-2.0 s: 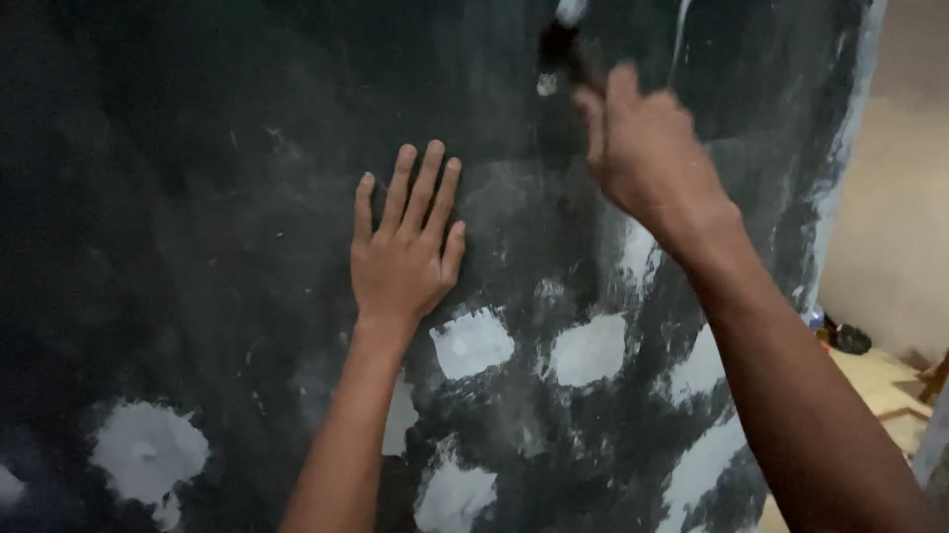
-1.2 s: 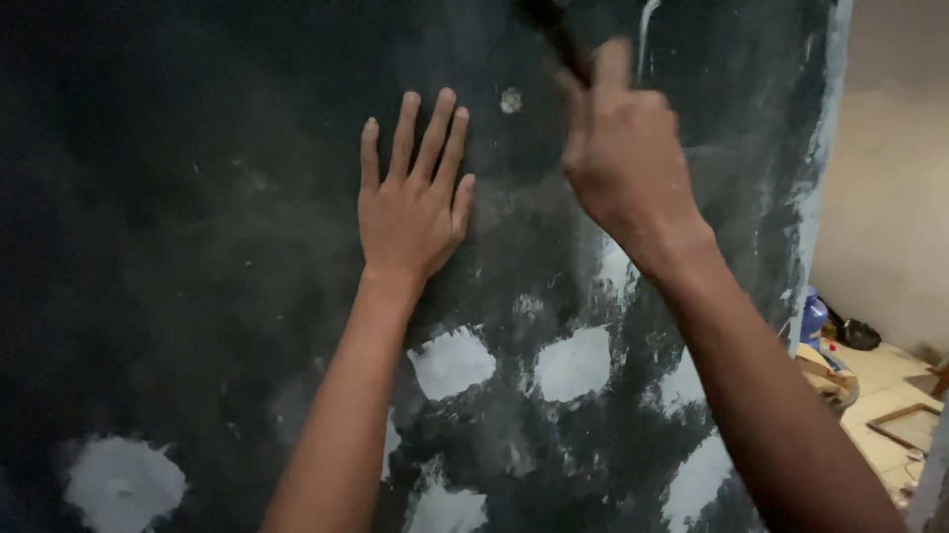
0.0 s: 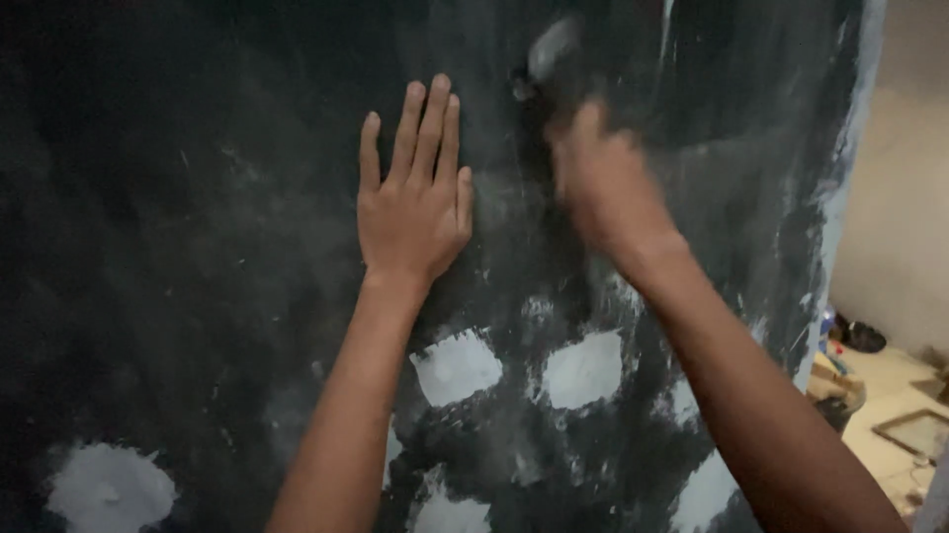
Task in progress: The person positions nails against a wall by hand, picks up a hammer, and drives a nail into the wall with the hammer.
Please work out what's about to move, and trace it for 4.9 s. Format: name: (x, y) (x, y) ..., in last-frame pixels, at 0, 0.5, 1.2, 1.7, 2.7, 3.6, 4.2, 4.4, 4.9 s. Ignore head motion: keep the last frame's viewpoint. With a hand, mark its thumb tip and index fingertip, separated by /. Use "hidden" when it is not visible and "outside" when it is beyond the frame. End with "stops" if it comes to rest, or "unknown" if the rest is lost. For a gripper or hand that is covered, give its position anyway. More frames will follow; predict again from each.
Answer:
ball-peen hammer with wooden handle: (558, 101) (579, 72) (563, 101) (631, 45) (563, 85) (597, 136) (669, 214) (682, 211) (720, 206)
left hand: (465, 168)/(448, 97) (459, 168)/(447, 97) (466, 166)/(454, 93) (464, 168)/(451, 96) (454, 170)/(442, 97) (454, 174)/(443, 103) (499, 227)/(484, 161) (526, 234)/(512, 166) (566, 209)/(549, 136)
right hand: (548, 123)/(594, 79) (583, 103)/(614, 95) (564, 123)/(598, 118) (614, 78)/(645, 40) (569, 115)/(602, 105) (593, 157)/(620, 156) (663, 230)/(675, 244) (679, 231)/(690, 246) (708, 222)/(720, 241)

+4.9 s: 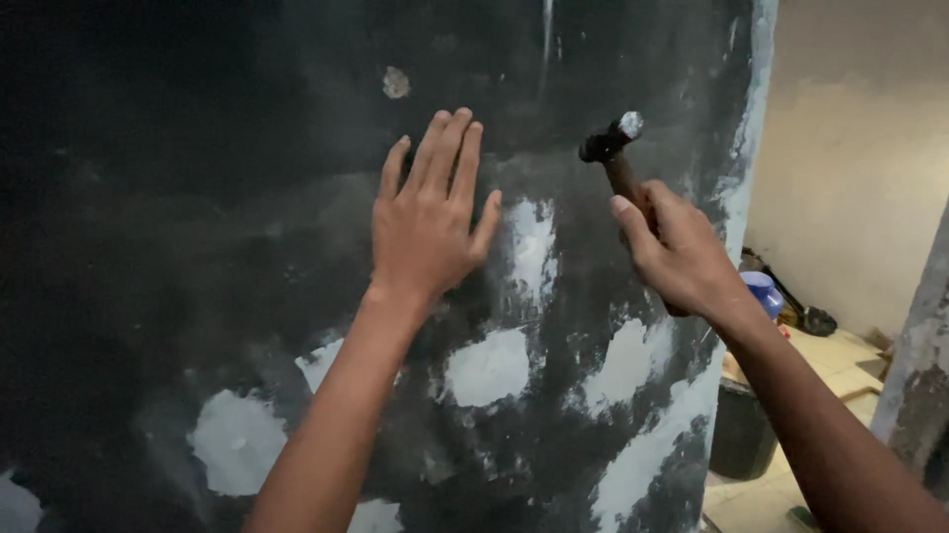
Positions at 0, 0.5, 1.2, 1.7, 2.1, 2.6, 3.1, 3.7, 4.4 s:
ball-peen hammer with wooden handle: (630, 192) (644, 139) (632, 85) (611, 99) (607, 90) (685, 51) (602, 93) (665, 61) (699, 39)
left hand: (492, 194)/(472, 125) (530, 162)/(518, 92) (528, 155)/(509, 82) (527, 155)/(509, 85) (523, 156)/(504, 86) (527, 158)/(510, 87) (525, 152)/(508, 84) stops
right hand: (618, 207)/(632, 224) (633, 149)/(643, 162) (626, 100)/(636, 101) (603, 112)/(626, 117) (605, 103)/(629, 100) (674, 79)/(680, 78) (600, 106)/(634, 80) (644, 93)/(677, 72) (678, 60)/(689, 48)

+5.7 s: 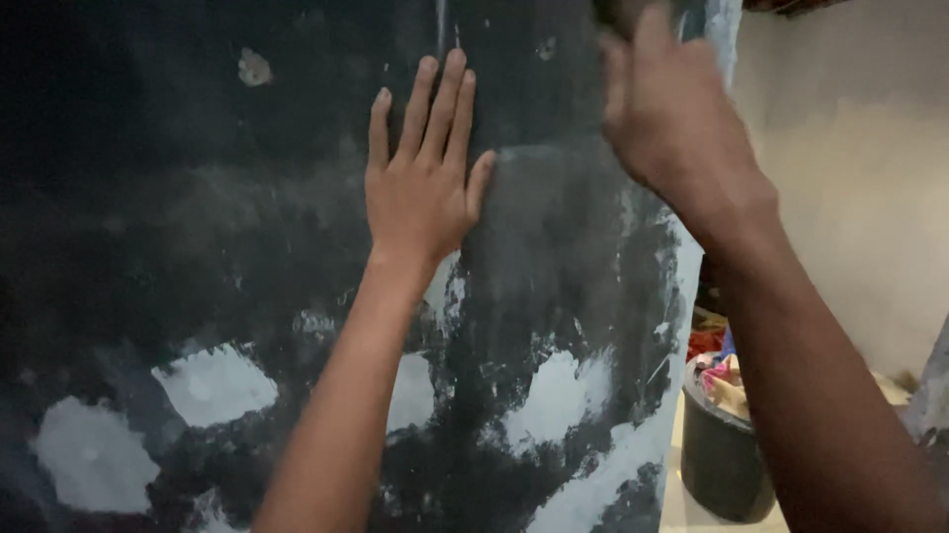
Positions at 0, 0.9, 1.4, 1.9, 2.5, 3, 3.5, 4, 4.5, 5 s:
ball-peen hammer with wooden handle: (618, 21) (577, 72) (595, 59) (667, 57) (599, 49) (653, 33) (583, 77) (588, 77) (593, 78) (596, 60)
left hand: (490, 151)/(467, 75) (489, 164)/(462, 90) (495, 160)/(471, 86) (497, 165)/(473, 93) (494, 166)/(469, 95) (488, 163)/(463, 89) (489, 157)/(463, 84) (492, 155)/(465, 82) (493, 162)/(469, 89) (496, 164)/(460, 89)
right hand: (618, 61)/(650, 37) (568, 81)/(591, 60) (601, 101)/(631, 86) (658, 66)/(664, 30) (596, 87)/(619, 64) (628, 37)/(646, 12) (586, 96)/(619, 93) (648, 61)/(656, 72) (580, 102)/(590, 75) (588, 87)/(623, 59)

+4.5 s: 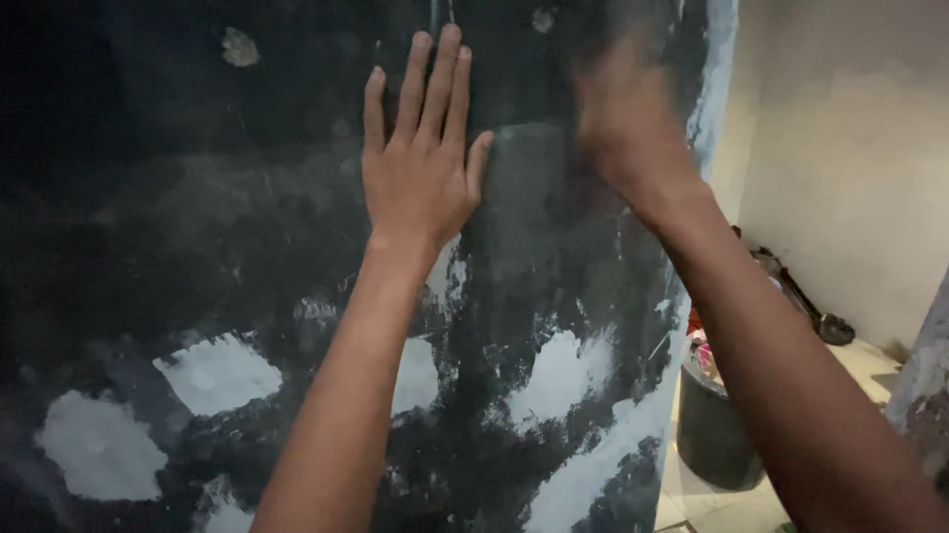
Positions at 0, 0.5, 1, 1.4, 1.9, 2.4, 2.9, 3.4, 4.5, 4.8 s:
ball-peen hammer with wooden handle: (596, 37) (599, 18) (646, 40) (588, 64) (593, 52) (599, 38) (606, 24) (674, 2) (673, 20) (673, 25)
right hand: (582, 64)/(594, 34) (590, 47)/(628, 17) (631, 7)/(636, 23) (604, 72)/(620, 66) (621, 52)/(623, 49) unknown

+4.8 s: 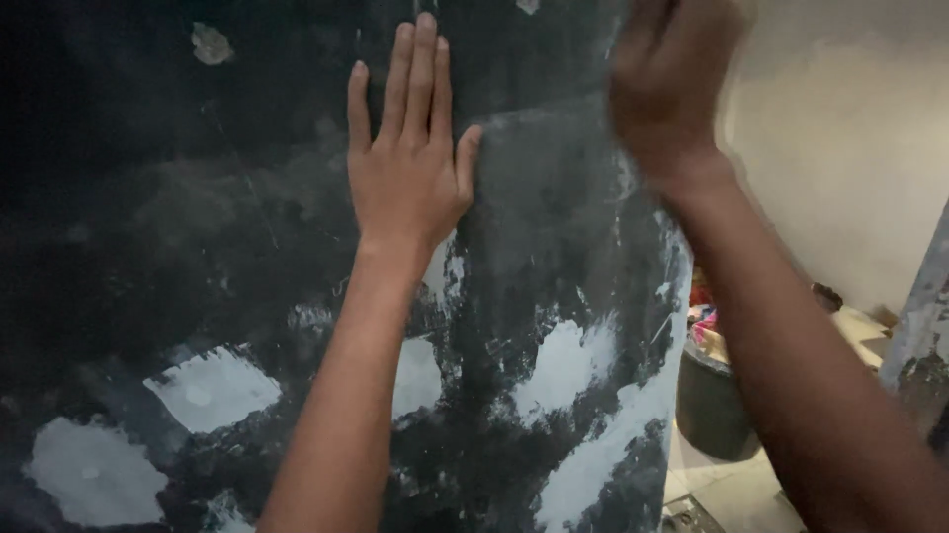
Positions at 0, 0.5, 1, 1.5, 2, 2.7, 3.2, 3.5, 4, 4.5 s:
ball-peen hammer with wooden handle: (667, 12) (574, 13) outside (573, 39) hidden hidden hidden (715, 4) (562, 41) outside
right hand: (630, 4)/(645, 0) (582, 38)/(615, 26) (620, 15)/outside (583, 42)/(614, 13) (613, 9)/outside (612, 15)/outside (614, 12)/(631, 11) outside (558, 49)/(604, 27) (630, 23)/(634, 5)

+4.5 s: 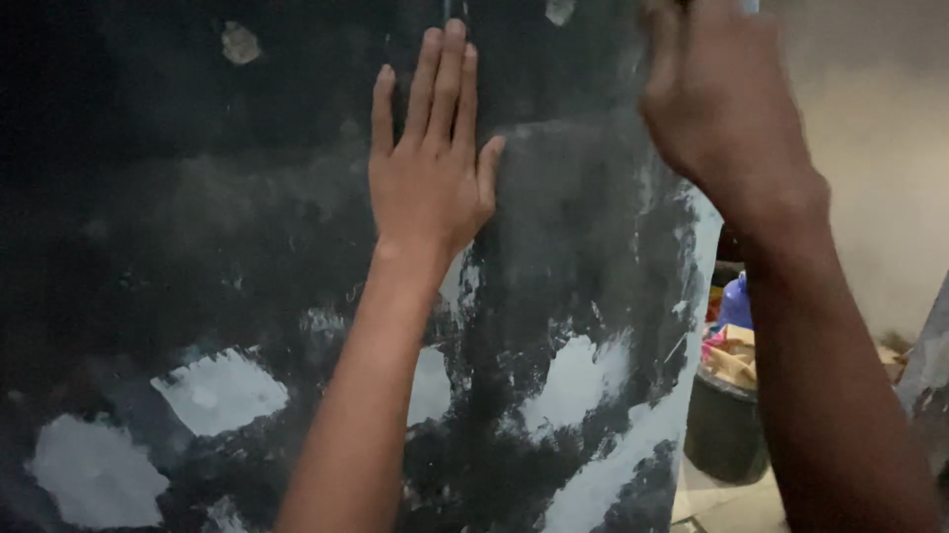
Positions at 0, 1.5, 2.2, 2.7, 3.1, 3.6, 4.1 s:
ball-peen hammer with wooden handle: (682, 9) (673, 272) outside outside outside (324, 434) (296, 120)
left hand: (498, 134)/(469, 46) (451, 299)/(429, 240) outside outside outside (59, 403)/(60, 352) (168, 157)/(116, 82)
right hand: (663, 32)/(667, 15) (648, 292)/(677, 310) outside outside outside (298, 459)/(319, 458) (282, 146)/(312, 138)

